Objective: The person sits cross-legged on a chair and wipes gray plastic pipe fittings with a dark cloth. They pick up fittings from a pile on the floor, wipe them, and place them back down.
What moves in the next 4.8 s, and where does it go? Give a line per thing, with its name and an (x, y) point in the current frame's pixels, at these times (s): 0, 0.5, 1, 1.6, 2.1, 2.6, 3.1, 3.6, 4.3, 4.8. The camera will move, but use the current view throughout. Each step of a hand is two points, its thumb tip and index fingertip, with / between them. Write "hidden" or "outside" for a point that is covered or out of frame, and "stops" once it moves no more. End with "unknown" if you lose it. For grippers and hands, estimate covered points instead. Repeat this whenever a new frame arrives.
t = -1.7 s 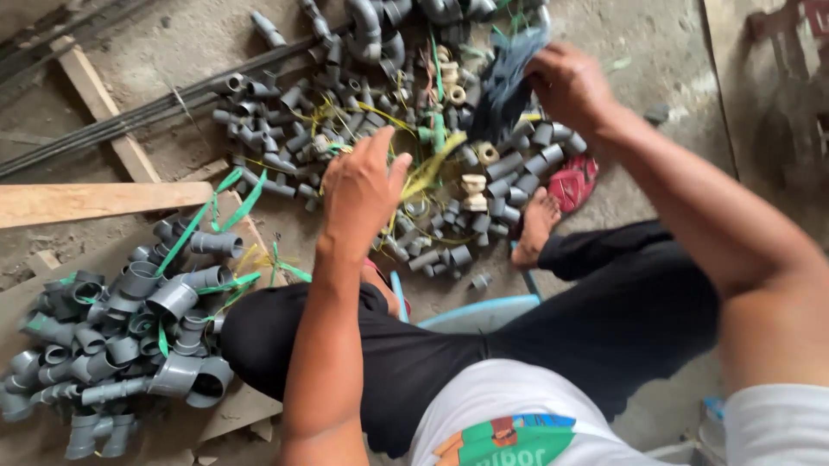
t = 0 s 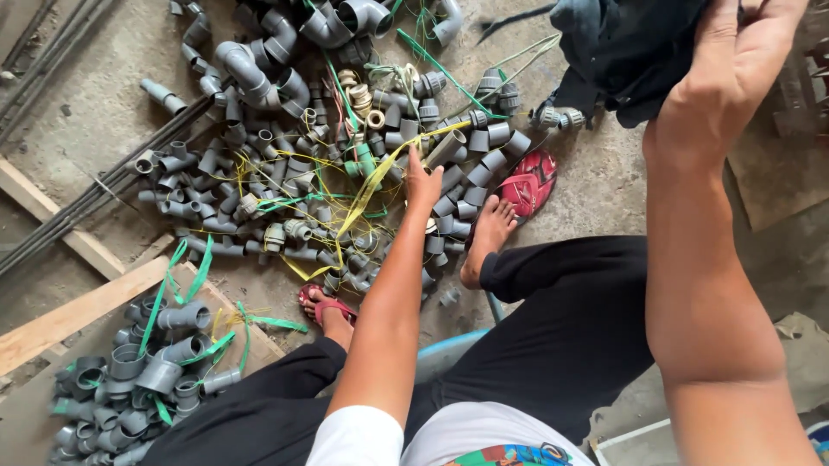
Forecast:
dark blue-gray cloth: (628, 52) (598, 85) (601, 98) (536, 143) (474, 271) (415, 303) (428, 352) (393, 282) (396, 183) (299, 258)
gray plastic tee pipe fitting: (443, 149) (443, 163) (382, 220) (377, 246) (377, 250) (315, 260) (361, 293) (355, 220) (314, 242) (316, 254)
left hand: (439, 168)/(411, 145) (424, 184)/(426, 187) (342, 227)/(348, 232) (328, 233)/(332, 232) (314, 257)/(322, 254) (256, 321)/(266, 314) (307, 302)/(317, 287) (301, 258)/(294, 227) (324, 260)/(306, 247) (329, 268)/(322, 261)
right hand: outside (704, 8)/outside (704, 10)/(715, 12) (549, 60)/(581, 95) (431, 256)/(391, 207) (359, 300)/(340, 246) (370, 306)/(341, 270) (365, 236)/(352, 196) (399, 188)/(401, 184) (350, 282)/(301, 263)

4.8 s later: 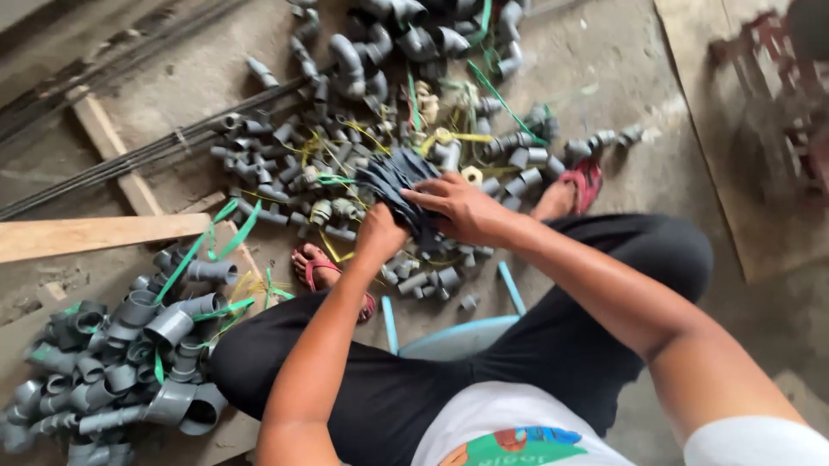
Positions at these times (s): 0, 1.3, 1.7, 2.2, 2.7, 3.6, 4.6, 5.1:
dark blue-gray cloth: (404, 188) (417, 188) (462, 205) (449, 185) (468, 201) (443, 167) (422, 197) (444, 212)
gray plastic tee pipe fitting: (395, 210) (412, 215) (433, 214) (413, 187) (442, 189) (404, 198) (391, 188) (414, 194)
left hand: (406, 222)/(395, 221) (426, 236)/(393, 183) (446, 225)/(413, 174) (397, 186)/(409, 193) (446, 213)/(411, 173) (396, 185)/(393, 184) (386, 183)/(384, 180) (389, 189)/(392, 179)
right hand: (436, 223)/(406, 192) (420, 227)/(434, 214) (440, 162)/(437, 175) (435, 171)/(435, 160) (457, 172)/(450, 185) (439, 180)/(448, 156) (435, 196)/(433, 184) (444, 177)/(444, 170)

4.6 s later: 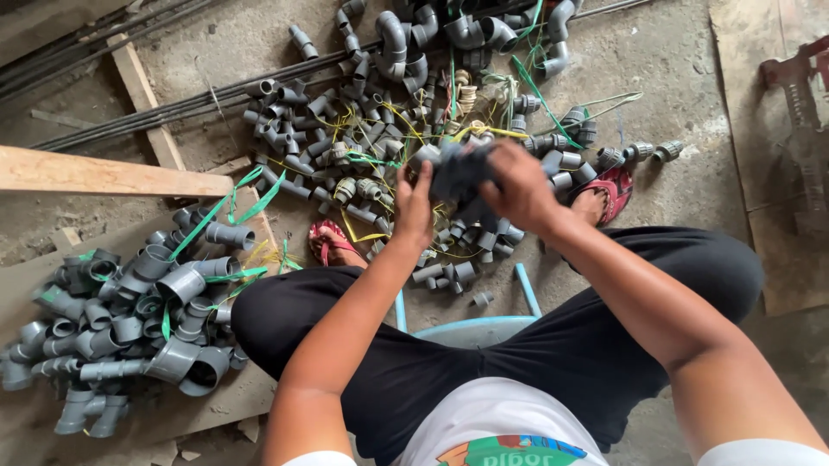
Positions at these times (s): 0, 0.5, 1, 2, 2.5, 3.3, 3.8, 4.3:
dark blue-gray cloth: (464, 176) (476, 198) (456, 211) (468, 202) (464, 211) (497, 160) (464, 171) (461, 172)
gray plastic tee pipe fitting: (430, 166) (449, 176) (444, 173) (433, 176) (448, 177) (439, 192) (421, 175) (430, 171)
left hand: (428, 158)/(423, 157) (426, 167)/(430, 158) (434, 169)/(452, 193) (418, 167)/(426, 173) (434, 165)/(442, 161) (418, 166)/(437, 165) (432, 169)/(426, 168) (440, 171)/(433, 168)
right hand: (477, 178)/(477, 164) (482, 162)/(481, 157) (455, 222)/(464, 179) (497, 173)/(456, 182) (456, 198)/(458, 170) (518, 138)/(523, 116) (484, 206)/(462, 170) (483, 195)/(469, 156)

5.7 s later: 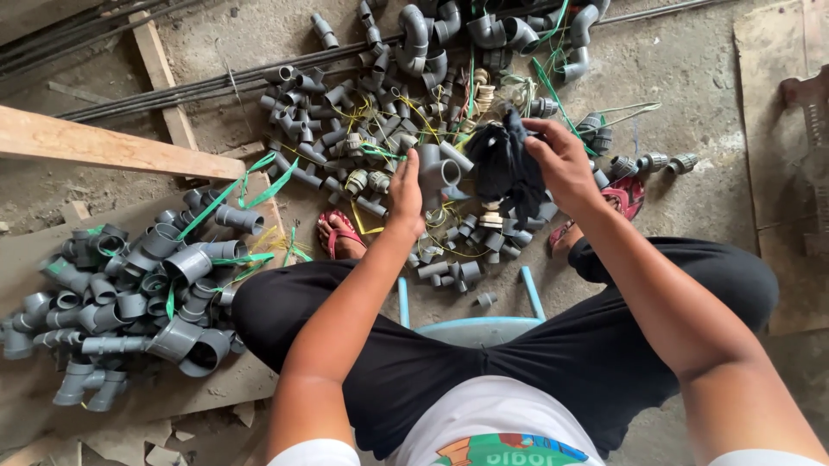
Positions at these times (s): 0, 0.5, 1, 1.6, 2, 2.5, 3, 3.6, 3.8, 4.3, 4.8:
dark blue-gray cloth: (505, 166) (492, 172) (485, 162) (487, 206) (497, 225) (491, 257) (508, 209) (510, 237) (509, 227) stops
gray plastic tee pipe fitting: (435, 175) (438, 176) (449, 180) (446, 173) (448, 176) (450, 178) (452, 178) (474, 168) (473, 166) (465, 169) (463, 170)
left hand: (413, 150)/(427, 164) (422, 146)/(455, 150) (432, 150)/(461, 160) (429, 150)/(438, 159) (436, 150)/(433, 151) (441, 154)/(432, 136) (444, 154)/(443, 140) (466, 186)/(472, 169) (477, 198)/(455, 144) (476, 187)/(468, 159) (463, 183)/(465, 155)
right hand: (525, 142)/(516, 119) (511, 176)/(501, 125) (487, 170)/(498, 162) (483, 184)/(472, 179) (480, 201)/(470, 191) (484, 212)/(458, 191) (484, 205)/(467, 189) (509, 183)/(485, 173) (496, 178)/(487, 177) (486, 201)/(477, 187) (524, 177)/(499, 162)

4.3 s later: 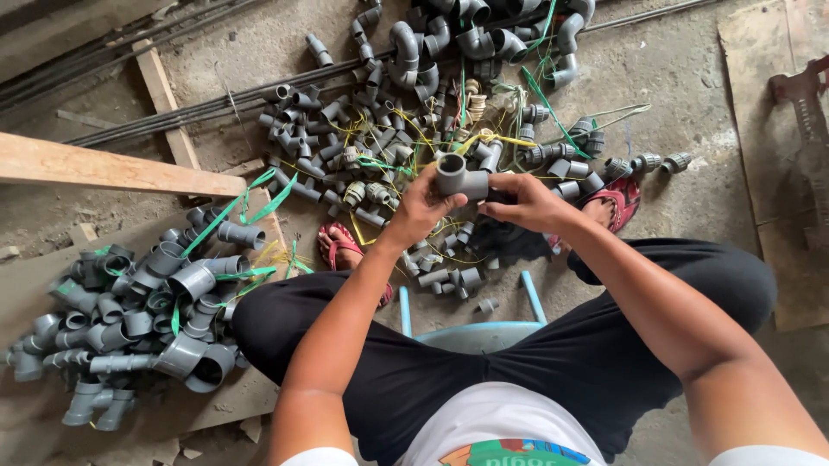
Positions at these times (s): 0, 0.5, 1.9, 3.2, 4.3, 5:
dark blue-gray cloth: (512, 236) (509, 230) (502, 227) (512, 209) (510, 224) (507, 222)
gray plastic tee pipe fitting: (459, 179) (456, 179) (456, 175) (468, 191) (451, 197) (464, 184)
left hand: (469, 196)/(461, 168) (457, 192)/(457, 165) (465, 187)/(444, 164) (448, 174)/(451, 164) (435, 176)/(457, 177) (440, 172)/(454, 169)
right hand: (481, 208)/(471, 195) (516, 184)/(492, 171) (485, 208)/(471, 184) (487, 186)/(473, 181) (475, 190)/(465, 169) (491, 184)/(483, 171)

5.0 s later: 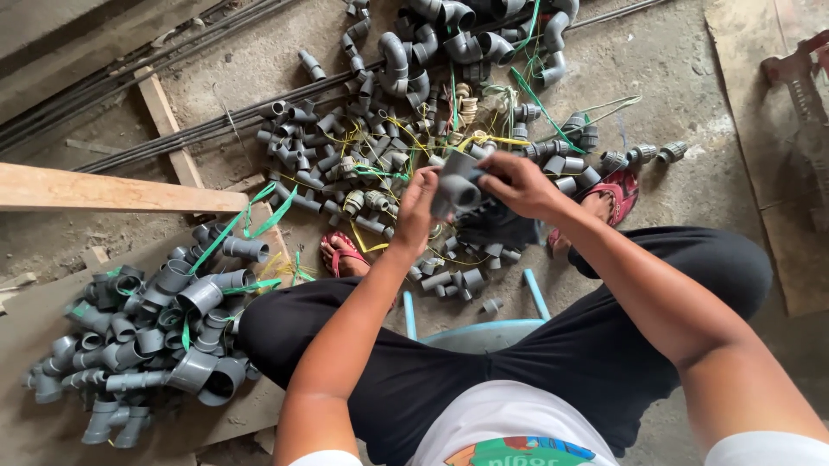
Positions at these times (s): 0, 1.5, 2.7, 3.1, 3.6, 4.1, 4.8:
dark blue-gray cloth: (501, 220) (545, 179) (485, 202) (487, 194) (496, 203) (486, 225) (488, 209)
gray plastic tee pipe fitting: (456, 185) (443, 174) (440, 180) (452, 187) (466, 209) (459, 195) (452, 188)
left hand: (431, 175)/(446, 171) (427, 170)/(413, 156) (449, 181)/(436, 182) (469, 194)/(439, 183) (479, 210)/(468, 204) (460, 187)/(462, 199) (447, 180)/(449, 187)
right hand: (483, 184)/(475, 172) (501, 159)/(494, 148) (476, 184)/(462, 171) (476, 169)/(468, 153) (491, 152)/(483, 136) (482, 190)/(461, 161) (481, 173)/(473, 183)

